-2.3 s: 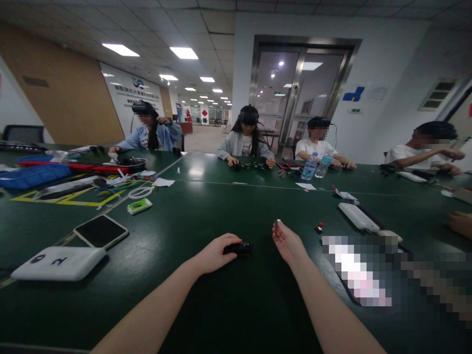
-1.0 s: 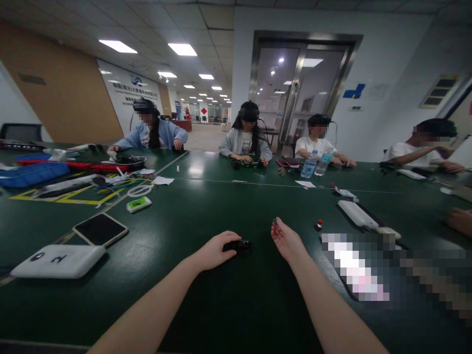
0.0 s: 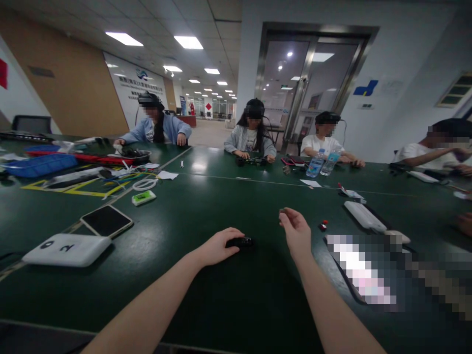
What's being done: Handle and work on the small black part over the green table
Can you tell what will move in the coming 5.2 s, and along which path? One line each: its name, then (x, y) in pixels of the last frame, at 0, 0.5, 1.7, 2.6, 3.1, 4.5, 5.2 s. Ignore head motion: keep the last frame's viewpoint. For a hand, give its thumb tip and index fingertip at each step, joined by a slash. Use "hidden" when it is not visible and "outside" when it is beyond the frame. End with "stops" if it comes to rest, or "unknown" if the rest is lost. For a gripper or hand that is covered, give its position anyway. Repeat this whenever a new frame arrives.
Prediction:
black wireless mouse: (240, 243) (235, 243) (238, 241) (155, 216) stops
tiny USB receiver: (282, 210) (245, 242) hidden hidden hidden hidden hidden
left hand: (238, 250)/(247, 238) (237, 250)/(245, 234) (236, 250)/(249, 250) (154, 216)/(159, 210) stops
right hand: (279, 217)/(282, 213) (247, 251)/(243, 245) (247, 252)/(243, 245) (262, 232)/(257, 229) stops

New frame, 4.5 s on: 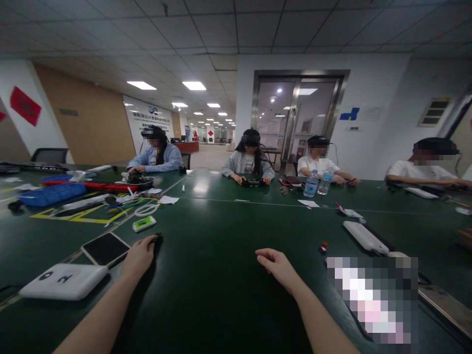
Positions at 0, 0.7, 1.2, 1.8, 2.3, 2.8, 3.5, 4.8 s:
black wireless mouse: (154, 243) (154, 242) (185, 244) (239, 279) (238, 279) (236, 277) (235, 277) (230, 276)
left hand: (152, 243)/(156, 236) (152, 242)/(155, 236) (187, 246)/(192, 238) (237, 290)/(243, 264) (236, 290)/(243, 264) (234, 287)/(245, 272) (233, 286)/(242, 268) (233, 287)/(240, 273)
right hand: (259, 258)/(255, 253) (259, 258)/(255, 253) (258, 258)/(254, 253) (246, 292)/(243, 280) (268, 243)/(267, 240) (276, 239)/(276, 237) (275, 246)/(277, 240) (243, 284)/(239, 277)

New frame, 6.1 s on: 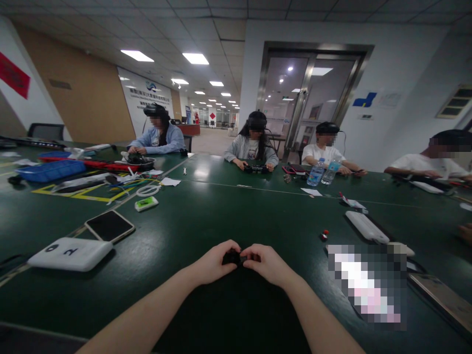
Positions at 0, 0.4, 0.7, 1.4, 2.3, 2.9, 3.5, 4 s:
black wireless mouse: (232, 258) (233, 258) (232, 259) (233, 259) (228, 243) (162, 220) stops
left hand: (235, 268)/(242, 255) (235, 268)/(241, 254) (235, 268)/(241, 255) (235, 268)/(244, 260) (224, 250)/(235, 243) (160, 220)/(162, 216) stops
right hand: (245, 264)/(239, 259) (247, 264)/(241, 259) (245, 266)/(239, 260) (245, 268)/(240, 261) (257, 250)/(254, 244) (261, 244)/(257, 241) stops

